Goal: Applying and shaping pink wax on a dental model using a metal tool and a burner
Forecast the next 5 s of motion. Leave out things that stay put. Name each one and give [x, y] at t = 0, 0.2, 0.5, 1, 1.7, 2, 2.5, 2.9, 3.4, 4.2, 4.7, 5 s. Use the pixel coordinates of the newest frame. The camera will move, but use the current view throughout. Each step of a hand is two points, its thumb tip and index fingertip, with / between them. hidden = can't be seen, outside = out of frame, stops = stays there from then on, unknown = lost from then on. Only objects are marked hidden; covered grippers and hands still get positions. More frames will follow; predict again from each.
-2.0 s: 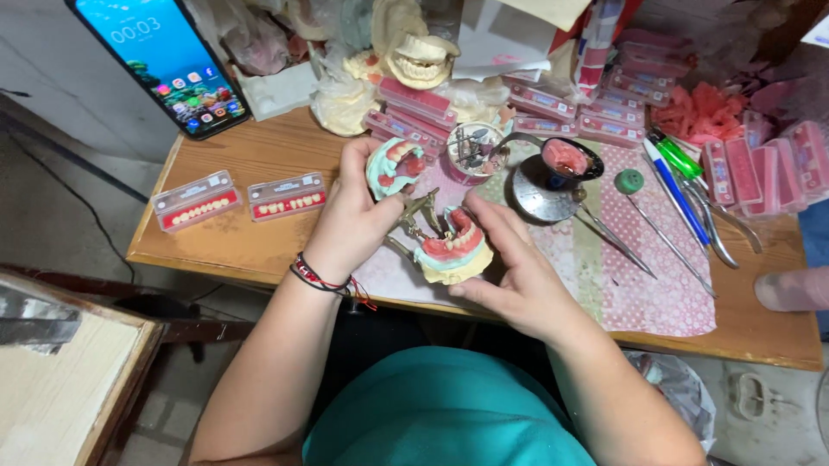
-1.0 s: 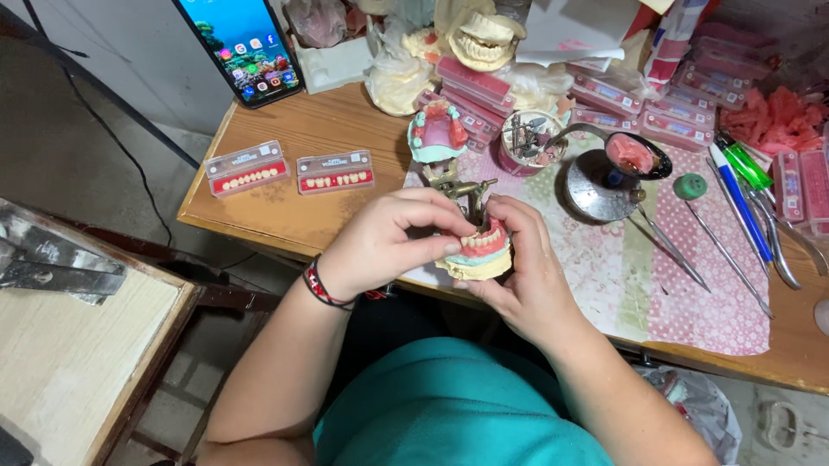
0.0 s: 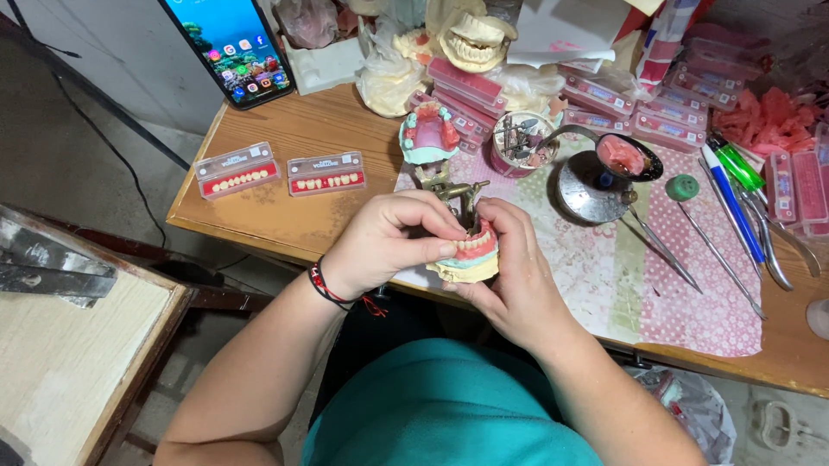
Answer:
left hand: [459, 253]/[459, 242] [460, 252]/[460, 240] [452, 247]/[458, 229] [446, 244]/[452, 238] [446, 243]/[452, 246] [446, 243]/[451, 246] [442, 250]/[451, 239] stops

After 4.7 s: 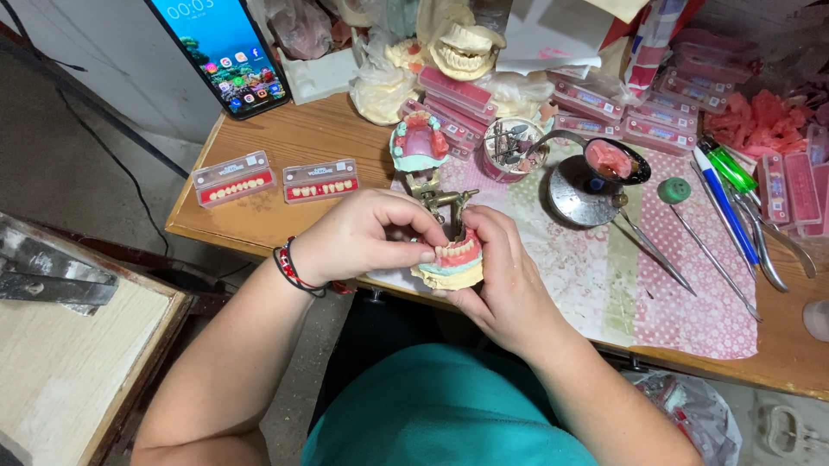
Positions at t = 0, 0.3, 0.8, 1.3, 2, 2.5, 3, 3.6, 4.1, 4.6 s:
dental model on hinged metal articulator: [435, 201] [436, 202] [435, 201] [436, 202] [438, 205] [441, 210] [461, 241] [459, 254] [467, 256] [468, 255]
left hand: [433, 256]/[440, 247] [436, 254]/[443, 247] [439, 256]/[441, 251] [437, 256]/[437, 251] [389, 178]/[390, 140] [393, 138]/[418, 119] [434, 200]/[460, 185] [434, 226]/[464, 210] [440, 223]/[475, 218] [442, 219]/[477, 214]
right hand: [432, 289]/[465, 214] [432, 290]/[465, 214] [431, 290]/[463, 215] [432, 289]/[464, 216] [436, 302]/[477, 208] [445, 300]/[489, 198] [457, 304]/[498, 194] [456, 324]/[494, 211] [449, 314]/[506, 211] [453, 312]/[507, 212]

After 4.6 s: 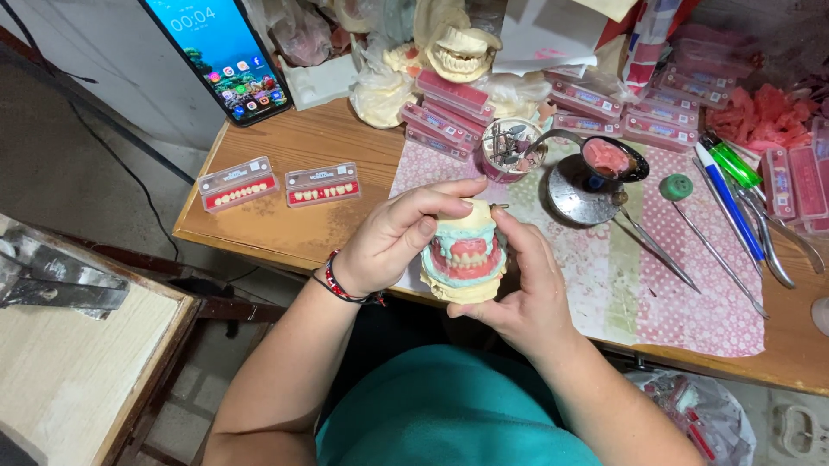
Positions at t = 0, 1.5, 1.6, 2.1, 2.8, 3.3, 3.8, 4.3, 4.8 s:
dental model on hinged metal articulator: [464, 252] [390, 208] [370, 203] [446, 226] [495, 224] [492, 221] stops
slim metal wax spatula: [659, 250] [659, 250] [659, 250] [659, 250] [673, 260] [675, 218] [689, 204] [683, 206] [586, 248]
left hand: [436, 217]/[471, 212] [406, 268]/[363, 160] [387, 269]/[342, 153] [437, 284]/[438, 181] [491, 280]/[487, 192] [487, 274]/[483, 190] [484, 264]/[479, 191] stops
right hand: [450, 310]/[503, 210] [527, 304]/[531, 253] [469, 326]/[513, 246] [489, 323]/[462, 303] [646, 269]/[665, 239] [689, 211]/[655, 200] [721, 203]/[691, 196] [722, 207]/[690, 201] [615, 253]/[589, 243]

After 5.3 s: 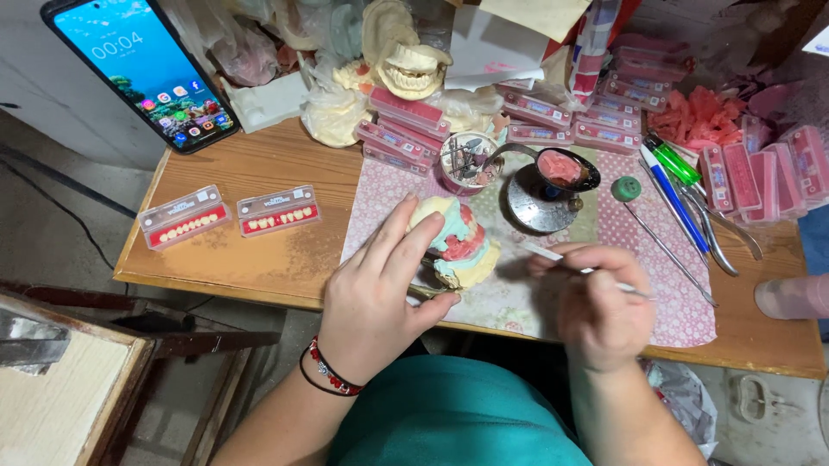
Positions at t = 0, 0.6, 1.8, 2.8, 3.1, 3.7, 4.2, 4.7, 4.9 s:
slim metal wax spatula: [582, 269] [631, 211] [539, 289] [633, 213] [631, 244] [557, 275] [557, 278] [637, 216] [633, 216]
right hand: [597, 277]/[573, 264] [664, 210]/[632, 204] [554, 308]/[529, 288] [670, 212]/[633, 206] [660, 238]/[623, 230] [572, 291]/[548, 271] [573, 293]/[548, 277] [670, 214]/[633, 207] [664, 215]/[631, 207]

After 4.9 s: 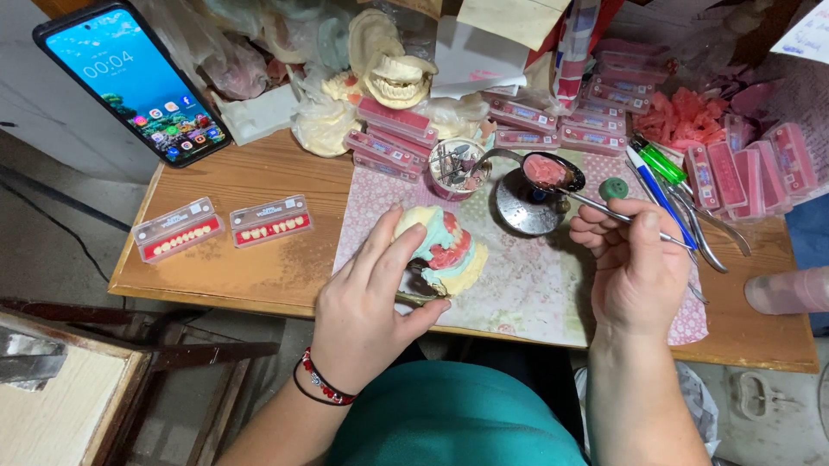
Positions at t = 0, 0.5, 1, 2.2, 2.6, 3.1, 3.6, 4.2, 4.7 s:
slim metal wax spatula: [615, 215] [541, 274] [538, 275] [537, 286] [541, 280] [592, 266] [627, 208] [541, 254] [528, 257]
right hand: [647, 212]/[616, 206] [561, 292]/[535, 270] [556, 292]/[531, 273] [558, 298]/[529, 283] [562, 290]/[534, 278] [594, 270]/[563, 261] [659, 202]/[626, 201] [570, 250]/[543, 245] [556, 254]/[531, 250]

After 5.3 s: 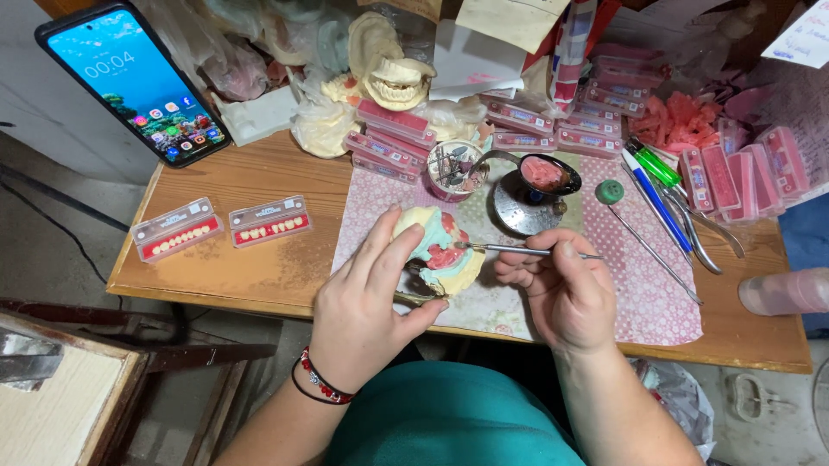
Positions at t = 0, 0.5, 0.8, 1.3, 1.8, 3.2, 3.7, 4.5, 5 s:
slim metal wax spatula: [530, 251] [531, 249] [533, 247] [557, 243] [554, 245] [702, 222] [594, 194] [626, 279] [607, 267]
round metal alcohol burner: [527, 205] [527, 205] [527, 205] [527, 205] [527, 205] [527, 205] [529, 204] [533, 229] [533, 229]
right hand: [562, 244]/[534, 245] [564, 241]/[535, 242] [569, 242]/[543, 239] [569, 240]/[559, 238] [562, 236]/[549, 243] [715, 216]/[702, 203] [579, 220]/[590, 202] [647, 263]/[649, 257] [611, 271]/[608, 262]

